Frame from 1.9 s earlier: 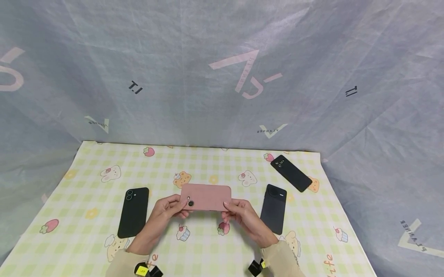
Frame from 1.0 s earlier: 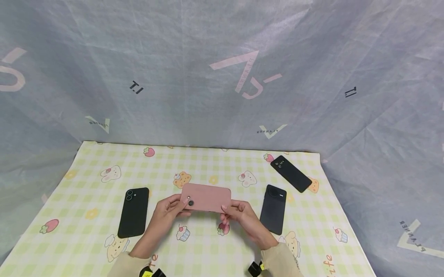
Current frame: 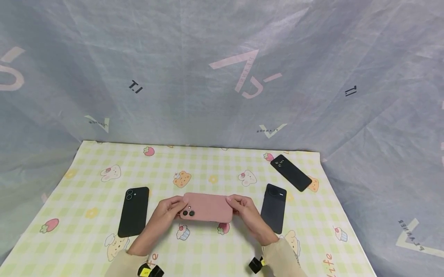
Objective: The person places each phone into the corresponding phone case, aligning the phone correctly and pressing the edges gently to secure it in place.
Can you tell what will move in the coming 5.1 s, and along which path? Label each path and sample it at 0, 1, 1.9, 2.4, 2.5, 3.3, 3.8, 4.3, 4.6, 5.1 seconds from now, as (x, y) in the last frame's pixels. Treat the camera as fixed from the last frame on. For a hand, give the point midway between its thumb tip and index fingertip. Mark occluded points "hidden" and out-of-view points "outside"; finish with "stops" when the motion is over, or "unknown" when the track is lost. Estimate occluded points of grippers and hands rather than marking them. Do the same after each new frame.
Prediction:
left hand: (190, 200) (187, 200) (184, 191) (187, 184) (188, 183) (199, 180) (204, 183) (204, 187) (204, 188) (223, 199)
right hand: (224, 202) (223, 203) (220, 207) (233, 204) (237, 203) (268, 199) (276, 195) (283, 195) (285, 195) (288, 190)

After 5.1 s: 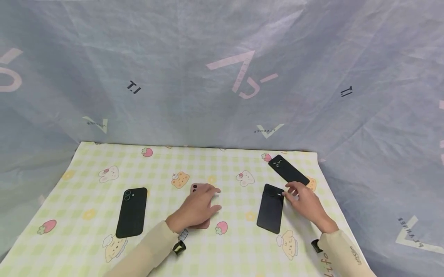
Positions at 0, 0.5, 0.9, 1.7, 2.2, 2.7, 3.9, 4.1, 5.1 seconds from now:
dark navy phone: (271, 209) (271, 209) (273, 207) (269, 205) (265, 207) (261, 213) (249, 219) (249, 217) (254, 200)
black phone case: (289, 172) (289, 172) (288, 172) (289, 175) (288, 176) (289, 176) (288, 187) (287, 189) (277, 187)
left hand: (221, 199) (255, 204) (269, 206) (266, 211) (260, 214) (257, 213) (242, 219) (245, 217) (249, 201)
right hand: (286, 190) (292, 176) (296, 171) (293, 177) (293, 180) (297, 177) (299, 188) (298, 191) (289, 189)

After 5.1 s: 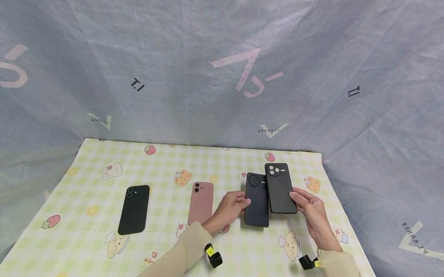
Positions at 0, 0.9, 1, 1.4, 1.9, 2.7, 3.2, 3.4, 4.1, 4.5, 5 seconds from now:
dark navy phone: (257, 200) (252, 204) (252, 204) (253, 203) (254, 202) (262, 201) (263, 199) (263, 199) (264, 198) (265, 201) (267, 204)
black phone case: (280, 188) (267, 195) (267, 195) (266, 197) (265, 197) (267, 197) (264, 197) (264, 197) (265, 197) (266, 199) (268, 202)
left hand: (251, 201) (252, 203) (254, 203) (256, 200) (257, 200) (258, 198) (260, 198) (259, 198) (260, 198) (262, 202) (261, 205)
right hand: (292, 190) (279, 198) (279, 198) (277, 201) (277, 200) (278, 201) (275, 200) (274, 199) (272, 200) (273, 201) (275, 203)

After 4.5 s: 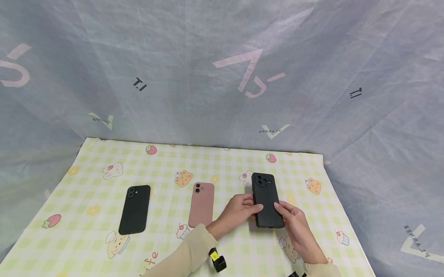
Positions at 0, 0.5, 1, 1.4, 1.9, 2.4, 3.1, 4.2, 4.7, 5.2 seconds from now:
dark navy phone: (266, 202) (268, 205) (271, 211) (272, 221) (273, 220) (273, 213) (273, 205) (273, 211) stops
black phone case: (267, 200) (269, 204) (272, 210) (273, 220) (274, 218) (273, 211) (273, 204) (273, 209) stops
left hand: (263, 203) (262, 207) (254, 197) (257, 201) (257, 204) (256, 200) stops
right hand: (274, 203) (276, 205) (278, 209) (279, 217) (279, 215) (281, 204) (291, 199) (288, 203) stops

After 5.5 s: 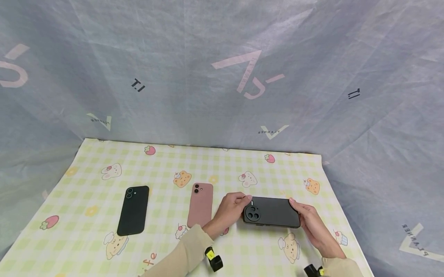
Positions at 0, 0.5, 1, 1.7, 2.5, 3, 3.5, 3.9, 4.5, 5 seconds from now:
left hand: (253, 200) (253, 200) (253, 199) (253, 199) (255, 200) (257, 204) (258, 211) (259, 210) (257, 206) (257, 204)

